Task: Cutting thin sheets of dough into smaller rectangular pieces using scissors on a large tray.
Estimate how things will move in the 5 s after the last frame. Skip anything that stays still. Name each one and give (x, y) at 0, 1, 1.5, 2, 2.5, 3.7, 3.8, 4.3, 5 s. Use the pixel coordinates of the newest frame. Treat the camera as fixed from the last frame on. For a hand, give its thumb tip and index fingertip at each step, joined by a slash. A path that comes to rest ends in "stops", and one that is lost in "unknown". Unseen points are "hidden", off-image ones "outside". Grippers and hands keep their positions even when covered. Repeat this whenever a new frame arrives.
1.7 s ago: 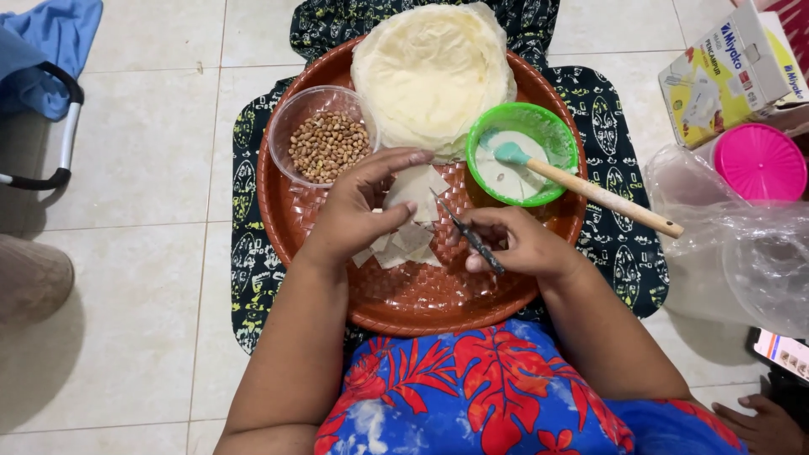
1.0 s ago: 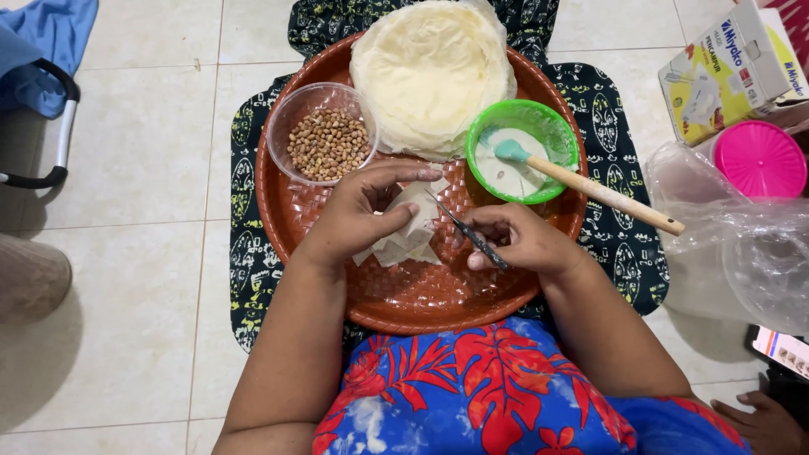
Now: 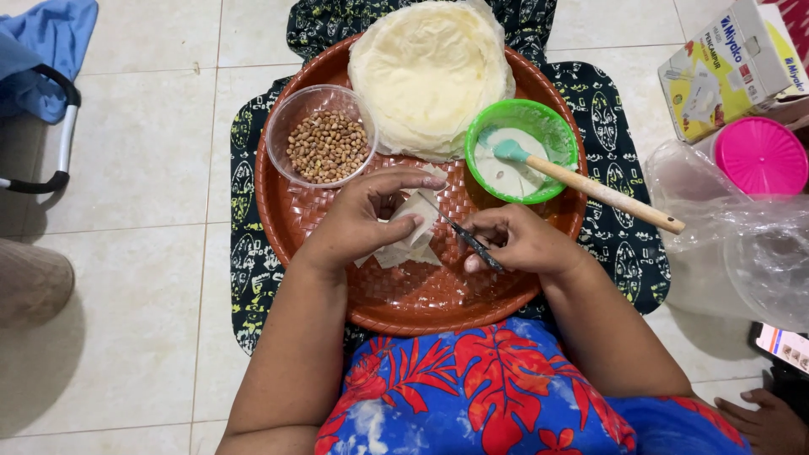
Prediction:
black-handled scissors: (466, 235) (491, 191) (523, 180) (474, 229) (470, 236) (464, 236) (464, 235) (479, 231) (519, 181)
thin dough strip: hidden (436, 253) (447, 229) (414, 183) (425, 199) (430, 204) (430, 204) (412, 212) hidden
left hand: (419, 222)/(435, 184) (442, 255)/(453, 226) (440, 243)/(444, 219) (410, 201)/(411, 150) (423, 218)/(435, 173) (416, 234)/(444, 183) (424, 227)/(443, 180) (416, 220)/(427, 167) (436, 234)/(449, 213)
right hand: (466, 271)/(461, 249) (476, 229)/(475, 202) (480, 211)/(493, 187) (472, 263)/(460, 236) (470, 274)/(461, 250) (470, 271)/(457, 243) (470, 271)/(458, 244) (471, 257)/(464, 234) (484, 212)/(497, 186)

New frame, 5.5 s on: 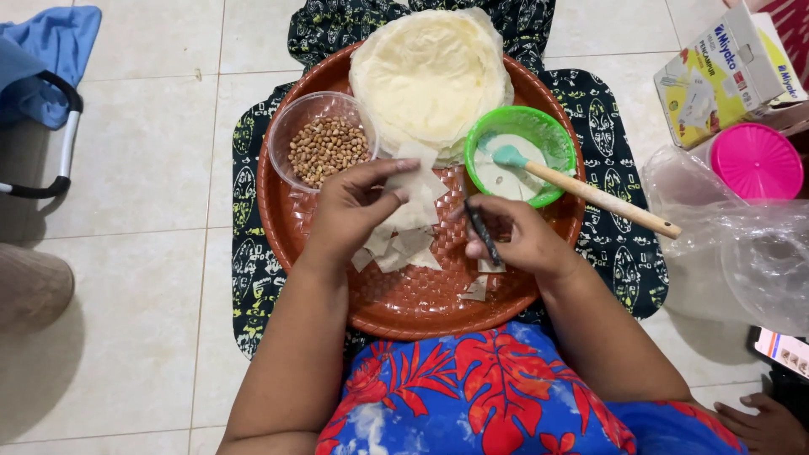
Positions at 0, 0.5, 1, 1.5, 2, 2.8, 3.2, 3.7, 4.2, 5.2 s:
black-handled scissors: (478, 225) (463, 246) (461, 246) (458, 245) (458, 243) (544, 177) (538, 177) (531, 176) (529, 178) (476, 175)
thin dough strip: (415, 187) (422, 200) (421, 201) (428, 208) (433, 207) (488, 267) stops
large round dough sheet: (429, 83) (429, 83) (429, 83) (429, 83) (429, 83) (429, 83) (429, 83) (429, 83) (429, 83) (438, 99)
left hand: (407, 199)/(410, 167) (416, 217)/(428, 179) (416, 220)/(428, 185) (421, 228)/(436, 194) (422, 229)/(439, 194) (474, 251)/(503, 222) (416, 141)/(430, 117) (414, 82)/(414, 87) (423, 156)/(440, 120) (425, 51)/(424, 52)
right hand: (467, 255)/(461, 221) (468, 280)/(456, 251) (466, 281)/(460, 255) (462, 280)/(455, 254) (463, 278)/(454, 252) (529, 213)/(514, 190) (522, 214)/(508, 191) (517, 215)/(505, 193) (516, 216)/(503, 193) (490, 185)/(461, 199)

